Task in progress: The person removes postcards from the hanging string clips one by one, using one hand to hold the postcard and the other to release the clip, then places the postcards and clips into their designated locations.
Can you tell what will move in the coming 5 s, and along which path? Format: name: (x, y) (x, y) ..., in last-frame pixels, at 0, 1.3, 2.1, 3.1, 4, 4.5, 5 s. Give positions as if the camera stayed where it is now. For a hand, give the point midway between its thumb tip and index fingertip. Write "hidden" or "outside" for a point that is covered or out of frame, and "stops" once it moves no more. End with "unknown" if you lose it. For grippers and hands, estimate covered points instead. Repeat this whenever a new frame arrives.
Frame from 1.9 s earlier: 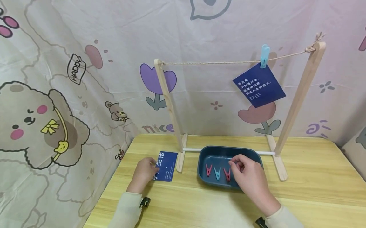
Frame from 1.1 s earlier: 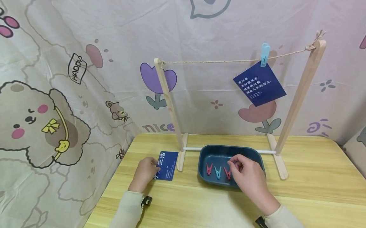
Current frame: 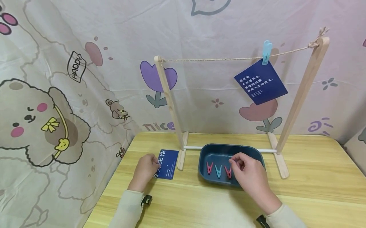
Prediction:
left hand: (154, 166) (191, 136) (225, 103) (253, 92) (250, 94) stops
right hand: (228, 163) (232, 160) (234, 159) (233, 160) (242, 153) (262, 114) (272, 70)

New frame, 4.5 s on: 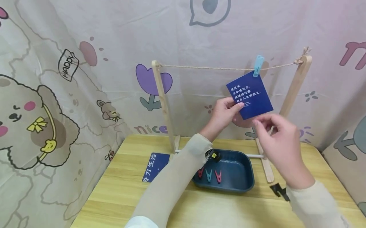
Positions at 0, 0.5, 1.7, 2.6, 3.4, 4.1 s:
blue postcard with lines of small white text: (249, 95) (250, 95) (250, 96) (250, 97) (244, 100) (238, 103)
light blue clothespin: (258, 66) (258, 66) (257, 67) (258, 66) (258, 60) (256, 87)
left hand: (242, 102) (242, 102) (242, 103) (242, 105) (236, 107) (230, 109)
right hand: (253, 121) (264, 81) (254, 53) (261, 49) (264, 39) (259, 73)

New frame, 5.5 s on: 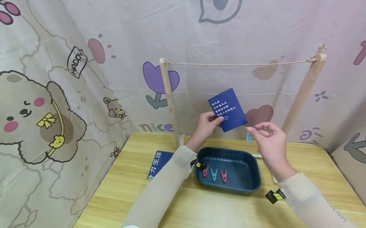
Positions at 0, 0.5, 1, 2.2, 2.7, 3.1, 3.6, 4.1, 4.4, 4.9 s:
blue postcard with lines of small white text: (227, 110) (225, 109) (226, 109) (226, 111) (227, 112) (227, 112) (226, 115) (218, 123) (211, 131) (192, 140)
light blue clothespin: (249, 137) (244, 149) (239, 160) hidden hidden hidden hidden hidden hidden hidden
left hand: (221, 116) (218, 116) (219, 116) (220, 117) (220, 119) (220, 118) (218, 121) (210, 128) (202, 134) (182, 144)
right hand: (250, 129) (243, 142) (236, 154) (232, 175) (232, 179) (231, 178) (229, 171) (225, 173) (224, 176) (226, 180)

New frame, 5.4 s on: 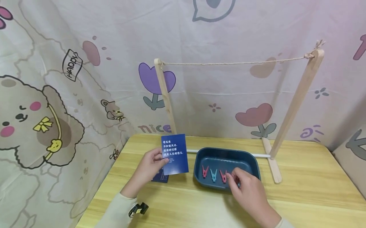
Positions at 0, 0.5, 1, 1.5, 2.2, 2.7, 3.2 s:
blue postcard with lines of small white text: (174, 155) (163, 161) (159, 165) stops
left hand: (164, 159) (153, 165) (150, 165) stops

